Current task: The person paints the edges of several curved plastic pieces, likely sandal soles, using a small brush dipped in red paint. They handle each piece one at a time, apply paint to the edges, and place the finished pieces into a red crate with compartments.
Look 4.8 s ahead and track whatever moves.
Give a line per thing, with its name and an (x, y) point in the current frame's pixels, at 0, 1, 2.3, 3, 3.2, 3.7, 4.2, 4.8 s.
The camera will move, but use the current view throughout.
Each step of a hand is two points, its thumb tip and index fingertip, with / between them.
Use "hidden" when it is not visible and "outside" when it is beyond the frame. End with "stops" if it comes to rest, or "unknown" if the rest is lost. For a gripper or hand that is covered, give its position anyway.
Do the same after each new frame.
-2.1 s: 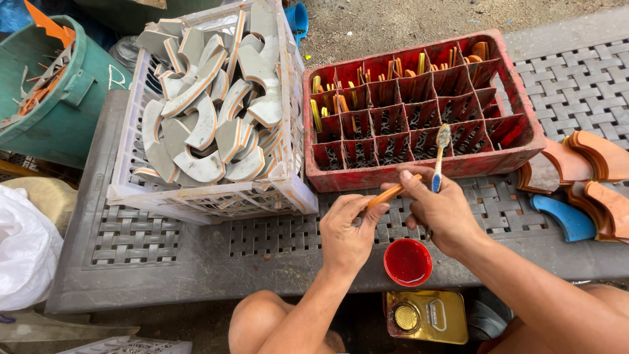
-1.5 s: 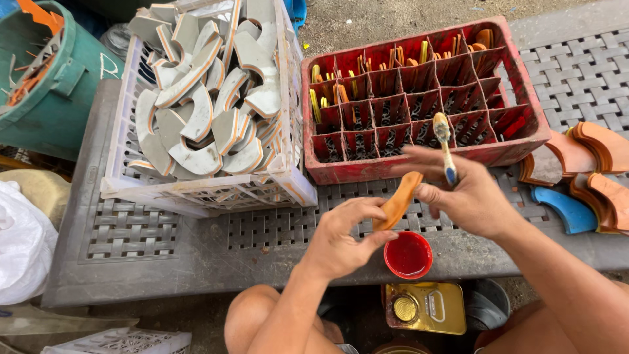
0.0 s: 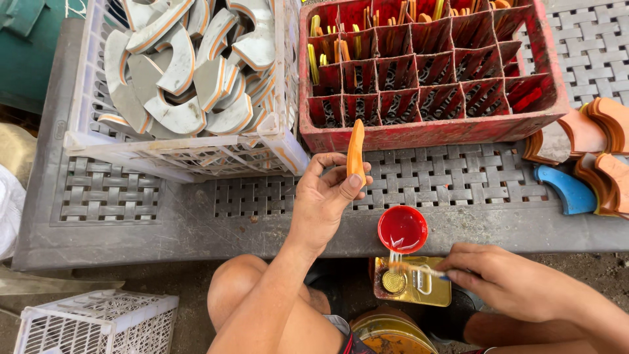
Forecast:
white and blue toothbrush: (432, 272) (446, 167) (425, 188) (457, 141) (445, 168) (408, 219) (441, 186) (440, 158)
stack of curved orange sole pieces: (356, 154) (388, 175) (384, 168) (389, 174) (389, 175) (391, 209) (385, 184) (393, 208)
left hand: (359, 176)/(350, 161) (369, 204)/(376, 177) (381, 201)/(359, 160) (377, 205)/(370, 168) (378, 204)/(373, 165) (370, 227)/(392, 172) (387, 210)/(398, 171) (377, 225)/(410, 215)
right hand: (453, 278)/(441, 275) (442, 180)/(433, 162) (437, 197)/(426, 179) (463, 168)/(456, 150) (455, 177)/(450, 155) (431, 216)/(409, 194) (396, 217)/(411, 182) (438, 172)/(443, 170)

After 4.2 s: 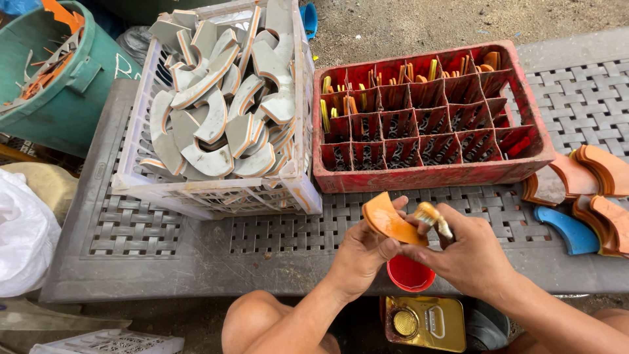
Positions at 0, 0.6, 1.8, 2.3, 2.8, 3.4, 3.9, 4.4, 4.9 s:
white and blue toothbrush: (440, 223) (438, 199) (432, 208) (425, 219) (428, 212) (424, 213) (449, 176) (416, 218) (443, 214)
stack of curved orange sole pieces: (390, 221) (398, 243) (383, 206) (387, 206) (391, 212) (385, 207) (373, 204) (359, 205) (351, 212)
left hand: (393, 244)/(401, 209) (383, 258)/(413, 250) (379, 228)/(367, 204) (379, 228)/(368, 204) (382, 235)/(372, 208) (382, 231)/(368, 206) (376, 225)/(356, 204) (357, 219)/(374, 200) (344, 226)/(362, 200)
right hand: (401, 251)/(413, 220) (437, 211)/(442, 209) (433, 218)/(441, 200) (428, 221)/(433, 206) (431, 214)/(437, 199) (431, 217)/(435, 205) (444, 191)/(455, 174) (371, 245)/(384, 233) (389, 224)/(390, 207)

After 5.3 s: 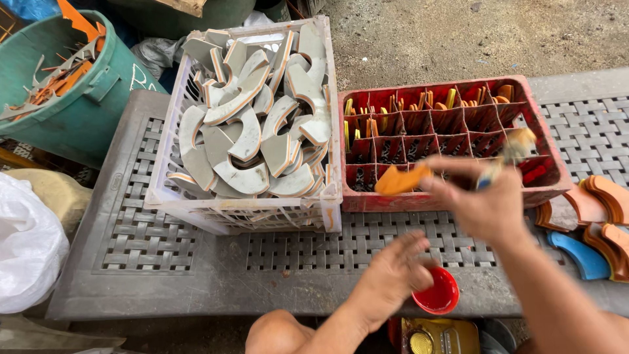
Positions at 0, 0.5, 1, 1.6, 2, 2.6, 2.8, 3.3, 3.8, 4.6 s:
white and blue toothbrush: (496, 167) (410, 90) (390, 111) (395, 101) (392, 102) (393, 111) (392, 113) (394, 108) (386, 117) (385, 122)
stack of curved orange sole pieces: (402, 180) (389, 124) (388, 132) (387, 141) (387, 131) (389, 134) hidden hidden hidden hidden
left hand: (425, 275)/(424, 234) (444, 317)/(458, 300) (445, 315)/(455, 307) (437, 313)/(447, 307) (433, 315)/(443, 309) (432, 314)/(441, 309) (433, 314)/(442, 309) (432, 315)/(441, 310) stops
right hand: (426, 175)/(427, 164) (394, 121)/(396, 112) (391, 134)/(391, 127) (392, 133)/(393, 126) (394, 132)/(395, 126) (393, 134)/(392, 130) (391, 135)/(390, 130) (393, 132)/(390, 127) (388, 134)/(389, 128) (386, 136)/(385, 126)

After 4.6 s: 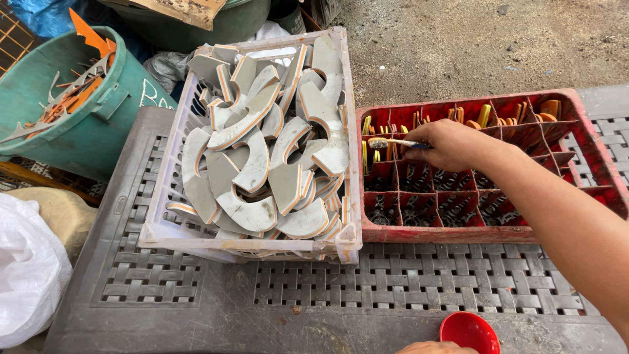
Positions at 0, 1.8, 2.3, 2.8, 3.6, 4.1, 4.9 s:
white and blue toothbrush: (406, 143) (409, 142) (414, 132) (425, 125) (588, 271) (583, 283) (545, 249)
stack of curved blue sole pieces: hidden hidden hidden hidden (597, 273) (607, 308) (441, 272)
right hand: (408, 159)/(406, 146) (410, 157)/(419, 148) (419, 155)/(417, 139) (422, 149)/(425, 134) (608, 292)/(610, 277) (601, 310)/(608, 285) (513, 273)/(515, 262)

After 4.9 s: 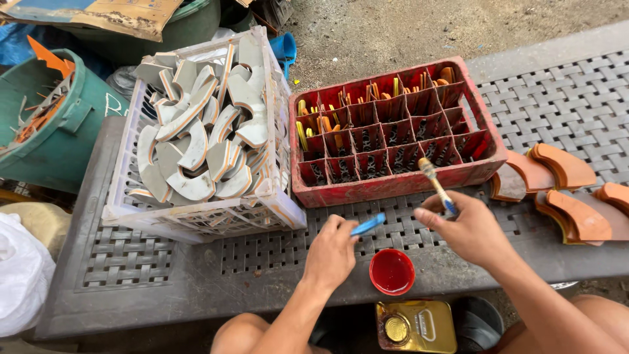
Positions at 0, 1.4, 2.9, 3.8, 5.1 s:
white and blue toothbrush: (440, 192) (413, 187) (417, 198) (400, 272) (450, 224)
stack of curved blue sole pieces: (367, 225) (382, 220) (381, 218) (331, 198) (341, 206)
left hand: (357, 237)/(355, 225) (362, 226)/(361, 222) (387, 251)/(377, 224) (339, 230)/(325, 212) (345, 231)/(337, 215)
right hand: (417, 215)/(423, 208) (420, 186)/(394, 207) (391, 205)/(387, 186) (432, 289)/(399, 260) (472, 237)/(458, 222)

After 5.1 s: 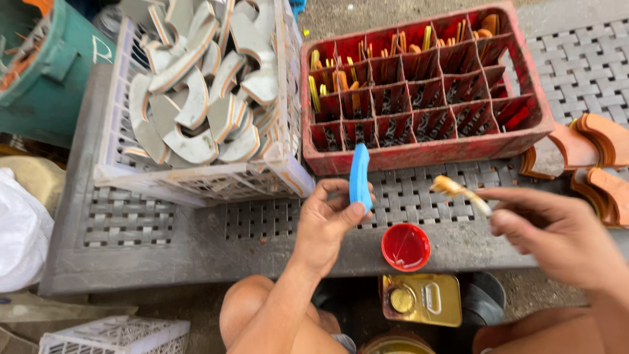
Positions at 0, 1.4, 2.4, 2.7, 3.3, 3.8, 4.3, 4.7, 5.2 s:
white and blue toothbrush: (479, 203) (432, 223) (418, 226) (471, 158) (433, 191) (444, 198) (488, 154) (426, 244) (438, 218)
stack of curved blue sole pieces: (360, 180) (388, 196) (385, 200) (387, 197) (379, 190) (387, 198) (387, 204) (393, 223) (374, 205)
left hand: (363, 208)/(355, 189) (379, 226)/(380, 199) (372, 234)/(376, 201) (385, 233)/(377, 196) (379, 219)/(359, 191) (380, 223)/(366, 195) (374, 225)/(369, 199) (375, 235)/(381, 191) (375, 225)/(393, 207)
right hand: (503, 218)/(487, 201) (450, 231)/(442, 220) (433, 218)/(431, 202) (467, 175)/(472, 157) (441, 204)/(441, 190) (457, 197)/(456, 181) (457, 188)/(470, 160) (441, 238)/(436, 226) (414, 232)/(428, 201)

